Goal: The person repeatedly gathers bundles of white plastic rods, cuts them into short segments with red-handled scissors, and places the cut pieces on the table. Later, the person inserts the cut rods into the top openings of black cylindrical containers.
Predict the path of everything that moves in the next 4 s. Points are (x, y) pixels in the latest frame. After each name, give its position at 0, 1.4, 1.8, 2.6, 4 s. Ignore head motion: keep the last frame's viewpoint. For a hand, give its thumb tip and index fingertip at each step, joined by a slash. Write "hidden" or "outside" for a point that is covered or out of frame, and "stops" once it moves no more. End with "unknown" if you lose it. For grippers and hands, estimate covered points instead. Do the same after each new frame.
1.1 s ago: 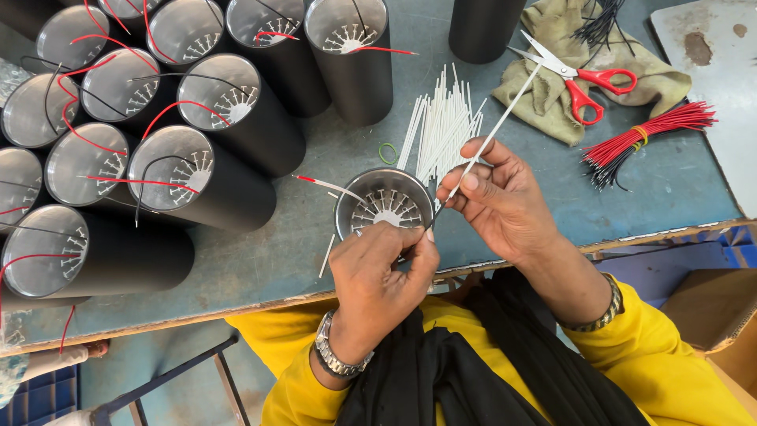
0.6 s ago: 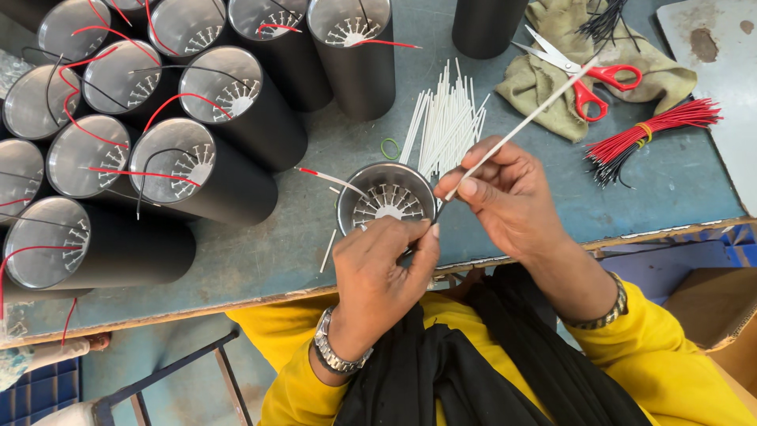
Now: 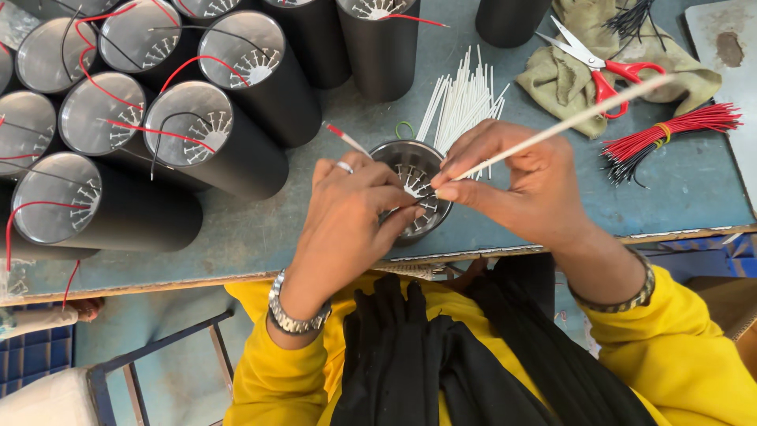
black cylindrical container with sleeved wires: (406, 192) (412, 192) (425, 209) (437, 232) (436, 219)
long white plastic rod: (550, 131) (445, 190) (500, 208) (490, 219) hidden
left hand: (419, 217)/(411, 209) (424, 253)/(416, 240) (450, 260)/(455, 250) (433, 283)/(424, 269) (457, 200)/(445, 194)
right hand: (444, 192)/(453, 178) (443, 217)/(445, 213) (479, 233)/(464, 214) (464, 241)/(467, 229) (468, 276)/(450, 207)

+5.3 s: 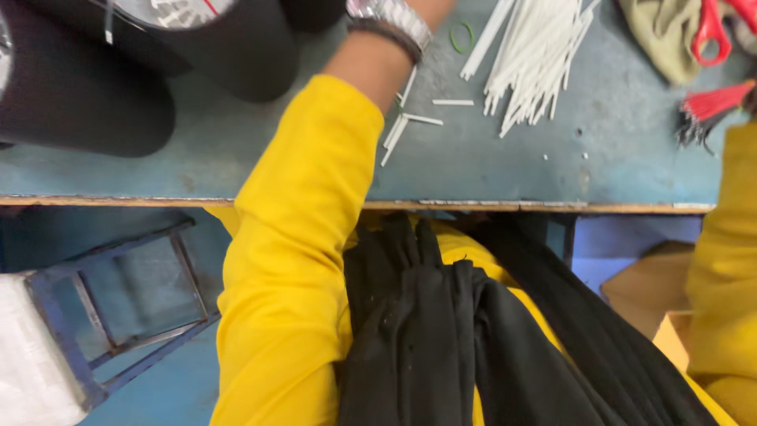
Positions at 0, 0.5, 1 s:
black cylindrical container with red and black wires: hidden (480, 132) (509, 181)

